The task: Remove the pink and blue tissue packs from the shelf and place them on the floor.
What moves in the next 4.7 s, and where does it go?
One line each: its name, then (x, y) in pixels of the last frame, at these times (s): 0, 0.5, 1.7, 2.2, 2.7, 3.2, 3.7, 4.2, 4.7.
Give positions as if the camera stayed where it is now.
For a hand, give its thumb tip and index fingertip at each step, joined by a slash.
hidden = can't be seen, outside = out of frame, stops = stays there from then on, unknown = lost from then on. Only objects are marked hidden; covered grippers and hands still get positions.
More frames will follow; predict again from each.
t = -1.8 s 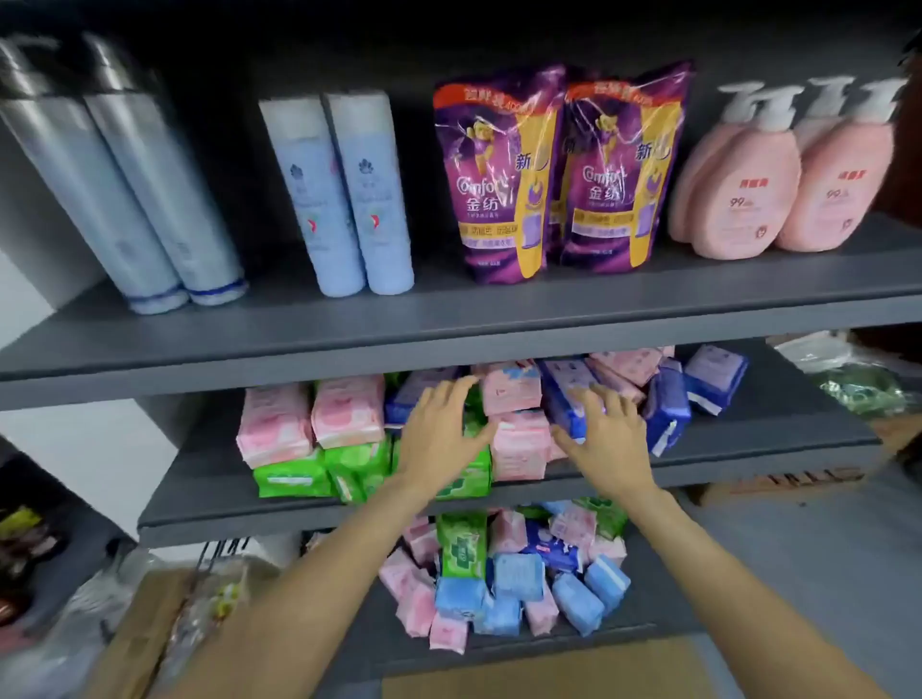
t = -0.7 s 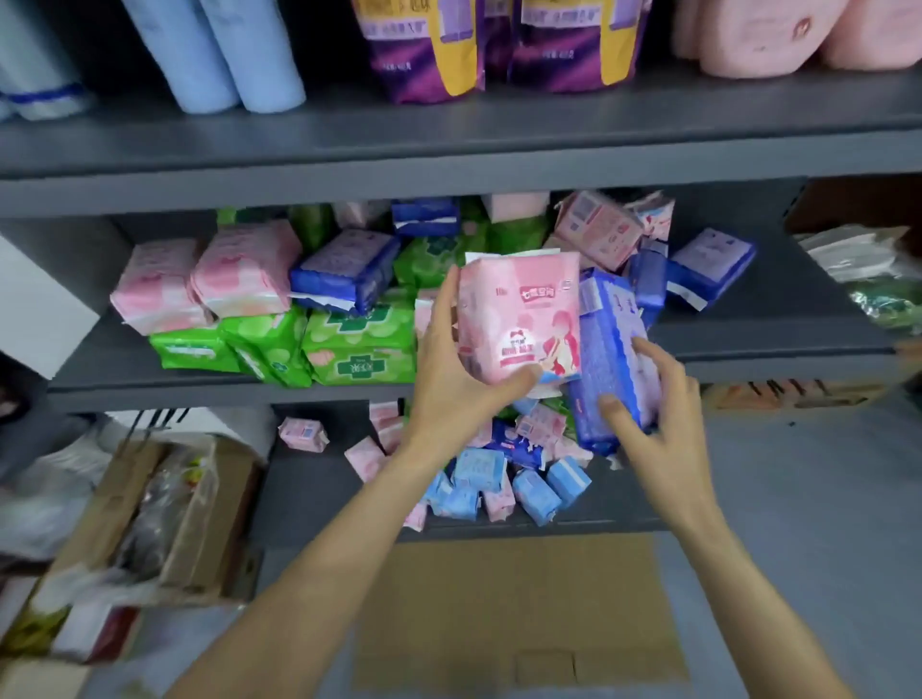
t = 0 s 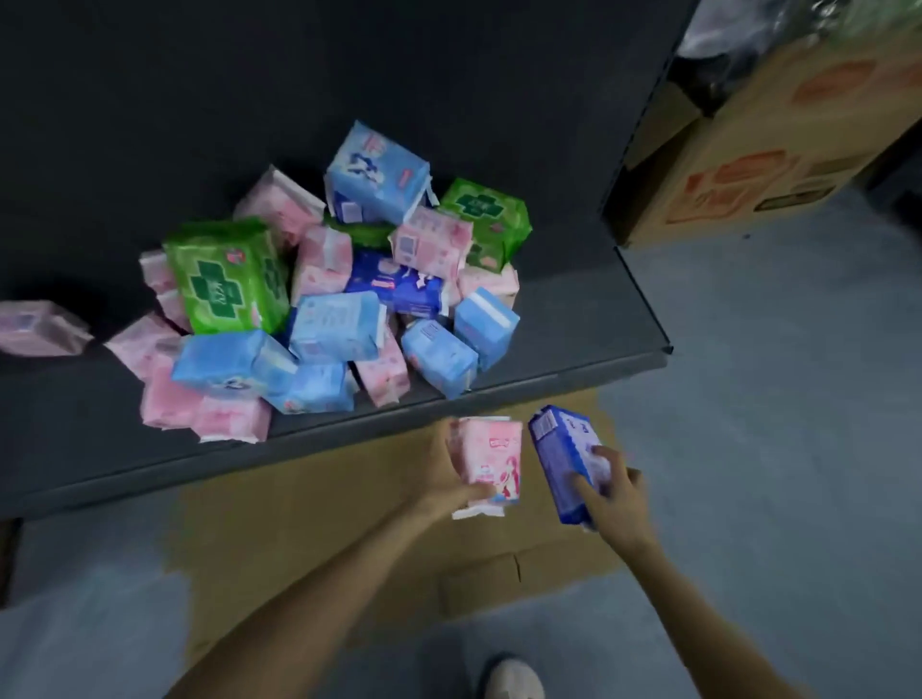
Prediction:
dark blue tissue pack: (566, 461) (552, 448) (569, 492) stops
pink tissue pack: hidden hidden hidden hidden hidden (514, 487) (514, 450) stops
pale pink tissue pack: outside outside outside outside hidden (590, 495) (567, 443) stops
left hand: (496, 494)/(459, 428) (496, 470)/(474, 450) unknown
right hand: (564, 473)/(587, 447) (546, 480)/(558, 459) unknown

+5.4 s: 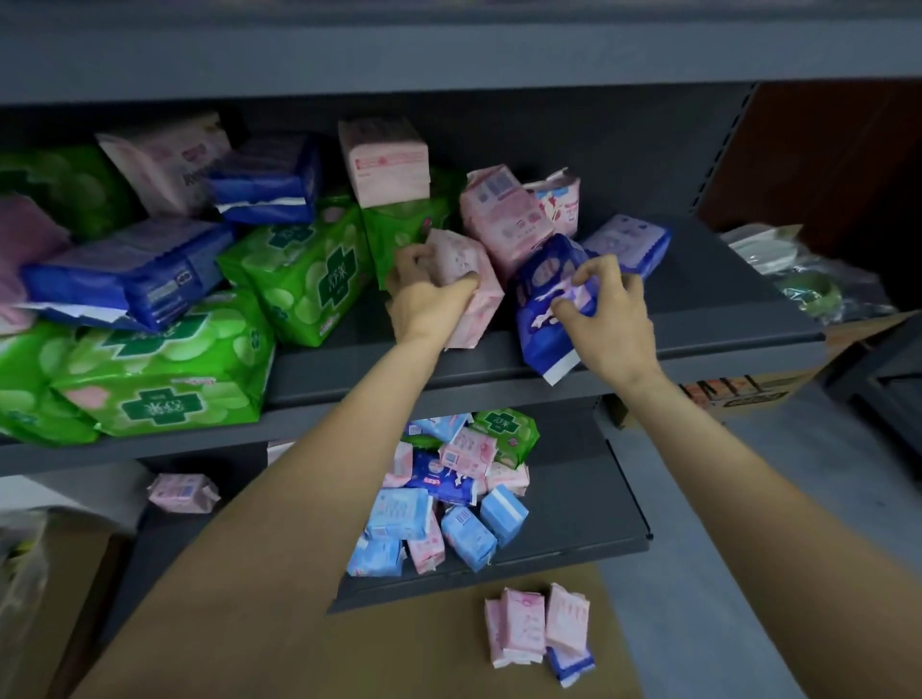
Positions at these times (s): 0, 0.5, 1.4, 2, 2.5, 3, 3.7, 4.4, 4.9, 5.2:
pale pink tissue pack: (464, 285) (478, 376) (528, 616) (530, 637) (493, 612) (480, 638) outside hidden hidden hidden
dark blue tissue pack: (555, 306) (573, 369) (572, 606) (569, 606) (603, 603) (599, 625) outside hidden hidden hidden
pink tissue pack with barcode: (504, 213) (504, 213) (504, 213) (504, 213) (504, 213) (504, 213) (504, 213) (504, 213) (504, 213) (509, 249)
left hand: (470, 278)/(435, 255) (492, 423)/(427, 321) (531, 632)/(515, 561) (534, 642)/(524, 594) (494, 625)/(478, 574) (483, 632)/(470, 590) (489, 576)/(498, 560) (509, 325)/(525, 264) (543, 269)/(540, 184) (515, 267)/(523, 224)
right hand: (563, 297)/(580, 280) (561, 401)/(627, 331) (572, 641)/(591, 590) (560, 640)/(566, 613) (594, 640)/(611, 610) (594, 646)/(600, 628) (514, 579)/(513, 555) (585, 321)/(596, 276) (556, 235)/(588, 175) (534, 243)/(532, 167)

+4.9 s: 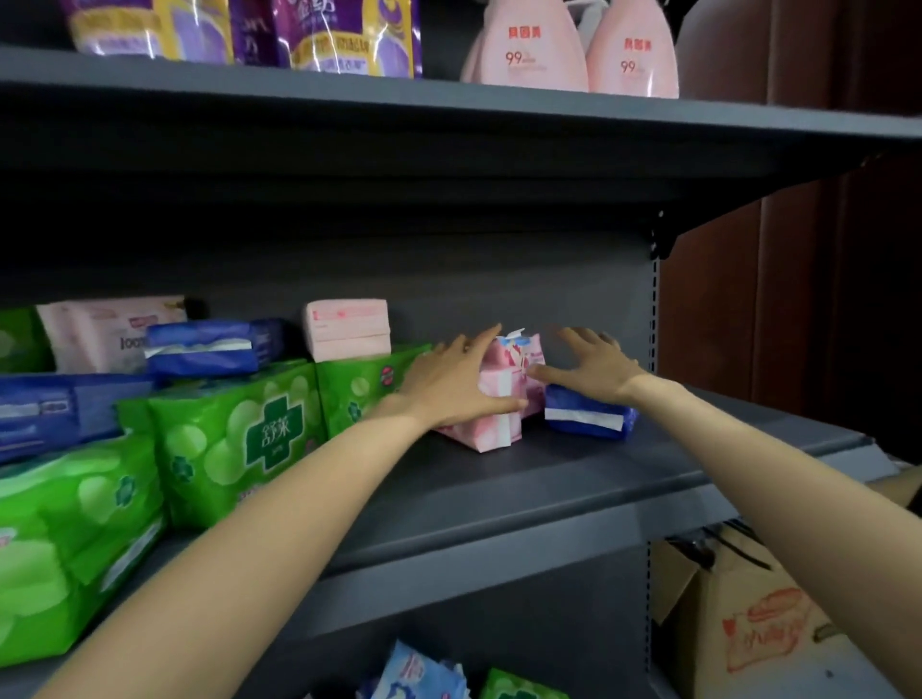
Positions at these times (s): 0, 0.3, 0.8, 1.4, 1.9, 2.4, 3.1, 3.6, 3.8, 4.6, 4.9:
pink tissue pack with barcode: (487, 408) (481, 413) (470, 405) (448, 437) (473, 442) (467, 425) (447, 453) (450, 443) (541, 679) outside outside
pink tissue pack with cartoon girl: (521, 368) (514, 377) (541, 386) (543, 425) (561, 433) (548, 439) (544, 483) (572, 511) outside outside outside
dark blue tissue pack: (588, 411) (588, 411) (588, 411) (588, 411) (630, 415) (633, 426) (657, 461) (707, 500) outside outside outside
left hand: (522, 400)/(500, 322) (491, 405)/(491, 364) (504, 400)/(488, 360) (489, 410)/(473, 370) (538, 421)/(514, 378) (525, 443)/(480, 378) (517, 464)/(449, 392) (529, 485)/(441, 391) outside/(492, 548) outside outside
right hand: (528, 369)/(544, 321) (507, 388)/(490, 322) (547, 365)/(551, 335) (583, 373)/(579, 364) (600, 411)/(598, 414) (586, 453)/(584, 391) (608, 455)/(649, 387) (614, 559)/(665, 408) outside/(852, 619) outside outside

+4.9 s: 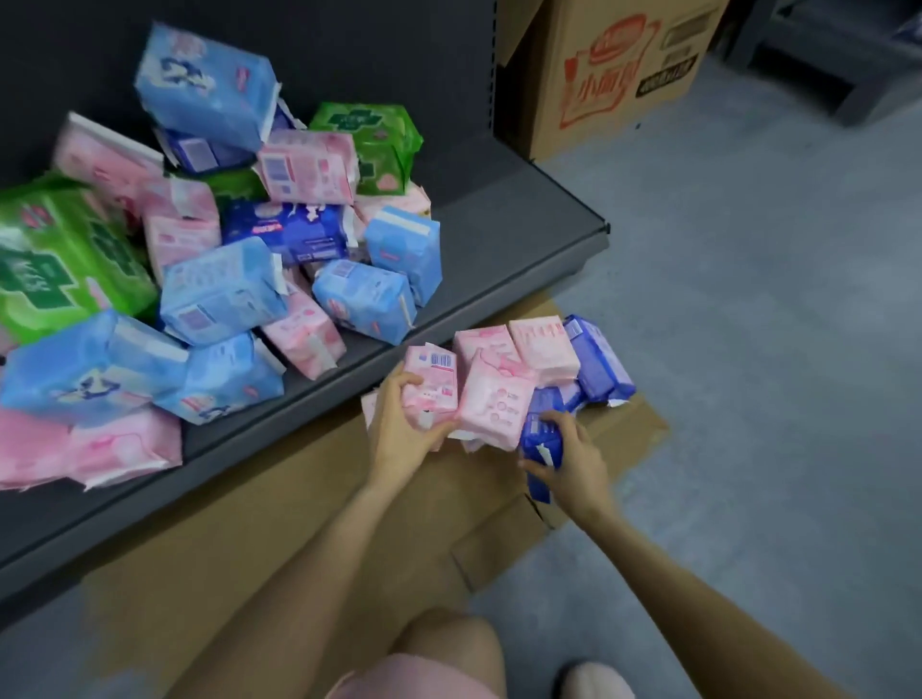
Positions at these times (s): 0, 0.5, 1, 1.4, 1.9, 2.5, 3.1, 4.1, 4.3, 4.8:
pink tissue pack with barcode: (429, 383) (474, 429) (423, 423) (446, 449) (418, 479) hidden hidden hidden hidden hidden
pink tissue pack with cartoon girl: (496, 399) (502, 486) (449, 535) stops
dark blue tissue pack: (543, 440) (558, 477) (546, 495) (550, 509) stops
left hand: (459, 425)/(421, 384) (484, 467)/(468, 401) (411, 444)/(385, 431) (444, 489)/(421, 460) (297, 261)/(318, 251) unknown
right hand: (518, 461)/(541, 418) (510, 515)/(533, 447) (502, 489)/(507, 441) (462, 476)/(459, 427) (423, 317)/(403, 304) unknown

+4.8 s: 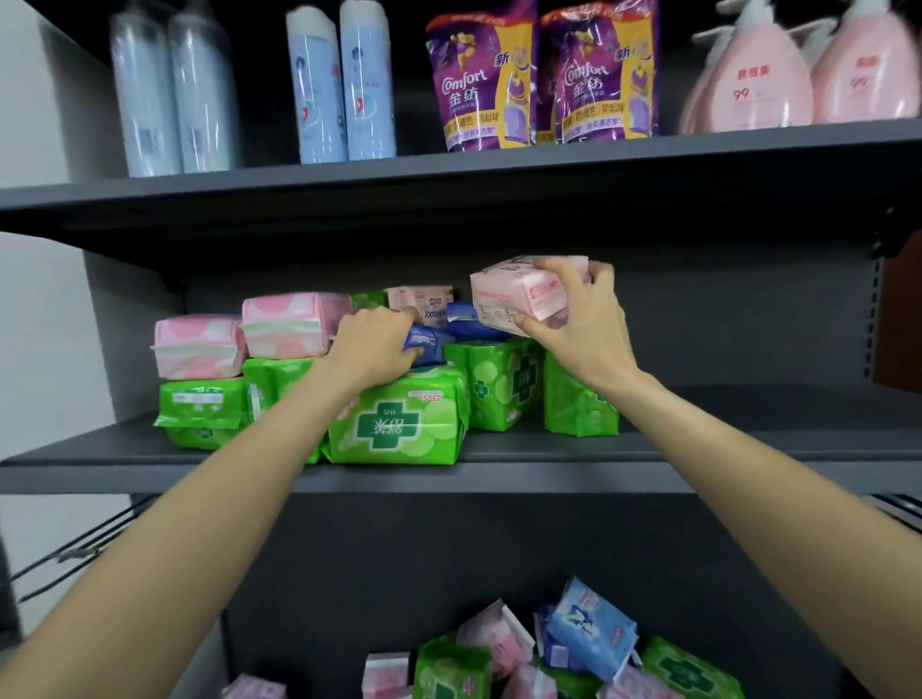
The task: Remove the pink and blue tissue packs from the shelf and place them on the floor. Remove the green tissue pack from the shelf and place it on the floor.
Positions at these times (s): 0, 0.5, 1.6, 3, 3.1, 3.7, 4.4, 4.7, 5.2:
pale pink tissue pack: (526, 293) (680, 373) outside hidden hidden hidden hidden hidden hidden
dark blue tissue pack: (421, 343) (535, 325) outside hidden hidden hidden hidden hidden hidden
green tissue pack: (396, 418) (396, 418) (396, 418) (396, 418) (417, 419) (464, 457) outside outside outside
green tissue pack: (579, 399) (579, 399) (579, 399) (579, 399) (579, 399) (614, 459) outside outside outside
left hand: (421, 343)/(411, 317) (498, 357)/(482, 319) outside (425, 470)/(438, 354) (420, 474)/(440, 360) (461, 507)/(425, 392) outside outside outside
right hand: (516, 314)/(536, 260) (681, 416)/(749, 346) outside (543, 404)/(551, 337) (529, 398)/(555, 333) (608, 479)/(660, 434) outside outside outside

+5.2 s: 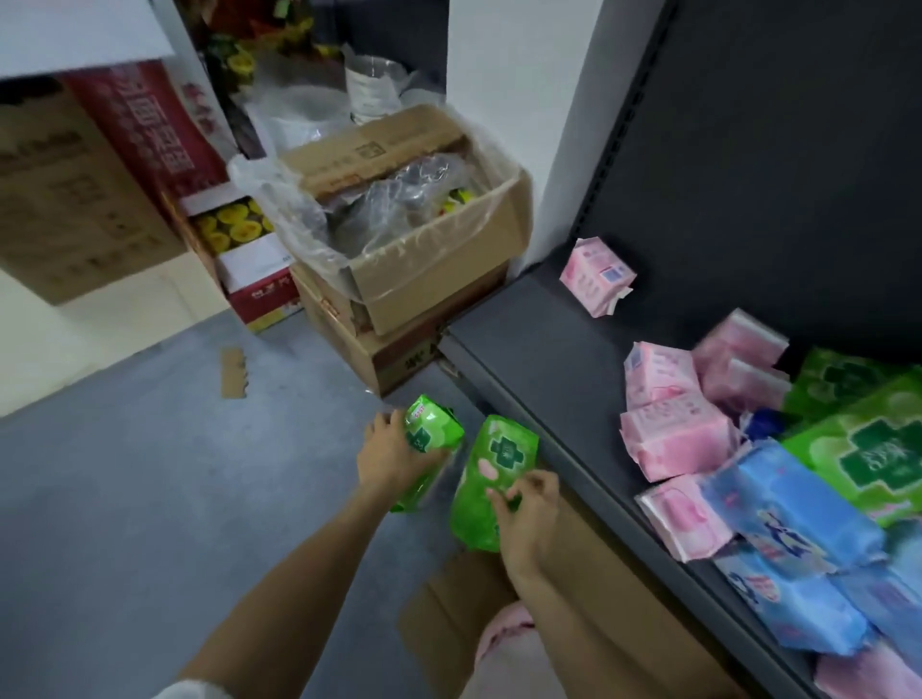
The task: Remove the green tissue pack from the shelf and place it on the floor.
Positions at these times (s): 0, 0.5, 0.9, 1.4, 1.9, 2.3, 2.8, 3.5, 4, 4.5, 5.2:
green tissue pack: (425, 447) (406, 469) (420, 571) stops
green tissue pack: (494, 480) (447, 512) (471, 590) stops
green tissue pack: hidden hidden hidden hidden hidden hidden hidden hidden hidden (618, 470) (415, 455)
green tissue pack: hidden hidden hidden hidden hidden hidden hidden hidden hidden (722, 591) (469, 490)
left hand: (448, 449)/(407, 414) (420, 461)/(410, 440) (552, 424)/(555, 401) unknown
right hand: (489, 500)/(505, 509) (475, 520)/(470, 492) (558, 536)/(549, 519) unknown

